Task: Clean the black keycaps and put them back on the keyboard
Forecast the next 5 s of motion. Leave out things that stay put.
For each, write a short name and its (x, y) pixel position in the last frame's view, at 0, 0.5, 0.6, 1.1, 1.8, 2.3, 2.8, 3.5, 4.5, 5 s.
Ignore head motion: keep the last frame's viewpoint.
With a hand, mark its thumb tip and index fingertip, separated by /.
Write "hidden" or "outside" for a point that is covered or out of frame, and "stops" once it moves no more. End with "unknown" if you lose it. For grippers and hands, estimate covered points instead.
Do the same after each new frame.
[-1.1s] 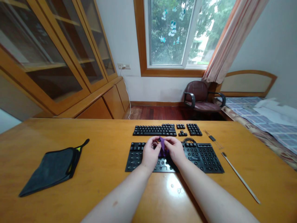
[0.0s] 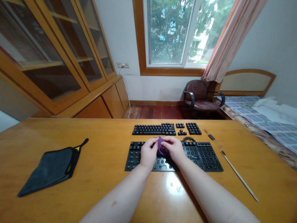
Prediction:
purple cleaning cloth: (161, 146) (164, 146) (164, 146) (164, 148) (167, 148) (168, 146) (172, 151) hidden hidden hidden
black keycap: (159, 139) (161, 138) (160, 138) (160, 141) (160, 142) (161, 142) (167, 140) (165, 145) stops
right hand: (162, 143)/(162, 140) (166, 138)/(166, 139) (165, 139)/(165, 139) (162, 140)/(163, 138) (170, 139)/(168, 138) (161, 145)/(162, 140) (168, 142)/(168, 139) (167, 149)/(165, 147) (167, 146)/(166, 144) (166, 149)/(164, 148)

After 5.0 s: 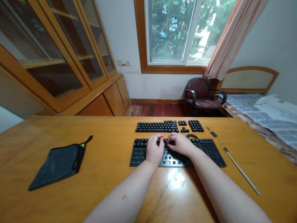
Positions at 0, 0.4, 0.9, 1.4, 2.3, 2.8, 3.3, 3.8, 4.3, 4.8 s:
purple cleaning cloth: hidden hidden hidden hidden hidden hidden (176, 145) (178, 149) (171, 154) (176, 153)
black keycap: hidden hidden hidden hidden hidden (154, 126) (167, 146) (167, 146) (169, 147) (173, 146)
left hand: (161, 139)/(163, 138) (166, 144)/(168, 138) (165, 143)/(167, 138) (161, 118)/(161, 118) (165, 121)/(164, 122) (154, 123)/(154, 125) (167, 149)/(169, 146) (167, 145)/(169, 144) (170, 148)/(171, 145) (173, 148)/(174, 144)
right hand: (169, 146)/(167, 144) (168, 145)/(168, 145) (169, 139)/(169, 141) (171, 138)/(169, 140) (170, 138)/(169, 141) (172, 136)/(169, 138) (179, 148)/(179, 143) (184, 143)/(183, 145) (173, 152)/(171, 142) (177, 148)/(175, 149)

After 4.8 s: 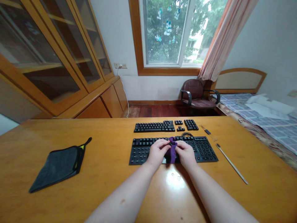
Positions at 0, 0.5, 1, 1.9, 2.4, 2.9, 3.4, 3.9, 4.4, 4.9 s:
purple cleaning cloth: (173, 151) (172, 151) (171, 151) (171, 153) (172, 153) (171, 154) (174, 150) (170, 154) (178, 147) (178, 150)
left hand: (169, 146)/(171, 142) (169, 146)/(171, 141) (166, 145)/(167, 139) (168, 146)/(164, 145) (170, 147)/(166, 146) (169, 146)/(167, 146) (169, 149)/(169, 144) (169, 151)/(170, 150) (168, 147)/(165, 143) (167, 149)/(167, 148)
right hand: (173, 146)/(172, 146) (174, 146)/(172, 146) (173, 146)/(171, 146) (171, 150)/(168, 147) (172, 149)/(171, 150) (172, 148)/(171, 148) (174, 146)/(172, 147) (171, 150)/(171, 148) (185, 142)/(185, 139) (170, 151)/(170, 145)

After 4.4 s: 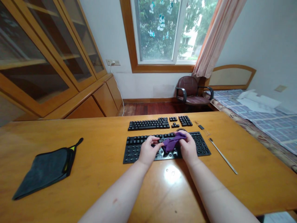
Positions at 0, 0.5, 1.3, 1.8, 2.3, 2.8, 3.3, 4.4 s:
purple cleaning cloth: (172, 143) (171, 147) (182, 166) (181, 161) stops
black keycap: (161, 141) (164, 143) (172, 140) (164, 138) stops
left hand: (162, 144)/(159, 140) (161, 146)/(161, 145) (168, 152)/(170, 155) (159, 145)/(159, 139) (159, 145)/(160, 139) stops
right hand: (179, 138)/(178, 135) (164, 147)/(164, 141) (172, 142)/(172, 139) (166, 141)/(165, 138) stops

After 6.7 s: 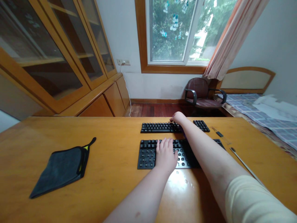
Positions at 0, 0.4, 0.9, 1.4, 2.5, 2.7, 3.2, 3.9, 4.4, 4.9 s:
purple cleaning cloth: hidden (185, 145) (186, 157) (188, 148) (183, 154) (181, 155) stops
black keycap: (171, 121) (180, 127) (182, 143) (177, 143) (179, 143) (178, 143) (180, 145) (180, 143) stops
left hand: (176, 151)/(174, 140) (177, 147)/(173, 136) (178, 148)/(179, 143) (176, 146)/(176, 142) (177, 147)/(179, 141) (177, 146)/(179, 140) (177, 148)/(179, 145) (179, 148)/(179, 142) (178, 147)/(179, 141) (175, 146)/(176, 138)
right hand: (169, 120)/(172, 120) (178, 128)/(178, 130) (186, 142)/(185, 140) (189, 144)/(195, 146) (189, 143)/(185, 142) (182, 147)/(179, 141) (183, 147)/(181, 146) (183, 145)/(180, 144) (182, 146)/(179, 144) (180, 148)/(179, 143)

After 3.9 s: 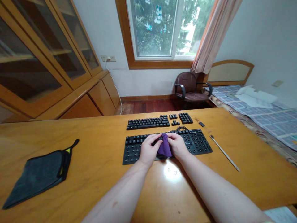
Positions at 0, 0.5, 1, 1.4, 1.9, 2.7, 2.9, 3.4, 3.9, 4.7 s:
purple cleaning cloth: (165, 147) (164, 146) (163, 147) (163, 148) (163, 147) (165, 149) (166, 148) (167, 148) (173, 149) hidden
left hand: (161, 141)/(161, 135) (160, 140)/(162, 134) (158, 140)/(159, 132) (159, 140)/(159, 130) (159, 140)/(159, 132) (159, 143)/(159, 138) (159, 143)/(156, 142) (160, 143)/(155, 142) (159, 139)/(154, 134) (161, 140)/(162, 137)
right hand: (165, 138)/(163, 137) (164, 139)/(162, 137) (162, 141)/(161, 137) (164, 140)/(163, 139) (165, 139)/(164, 138) (162, 141)/(162, 138) (163, 139)/(162, 138) (163, 139)/(165, 139) (172, 138)/(175, 138) (164, 142)/(163, 138)

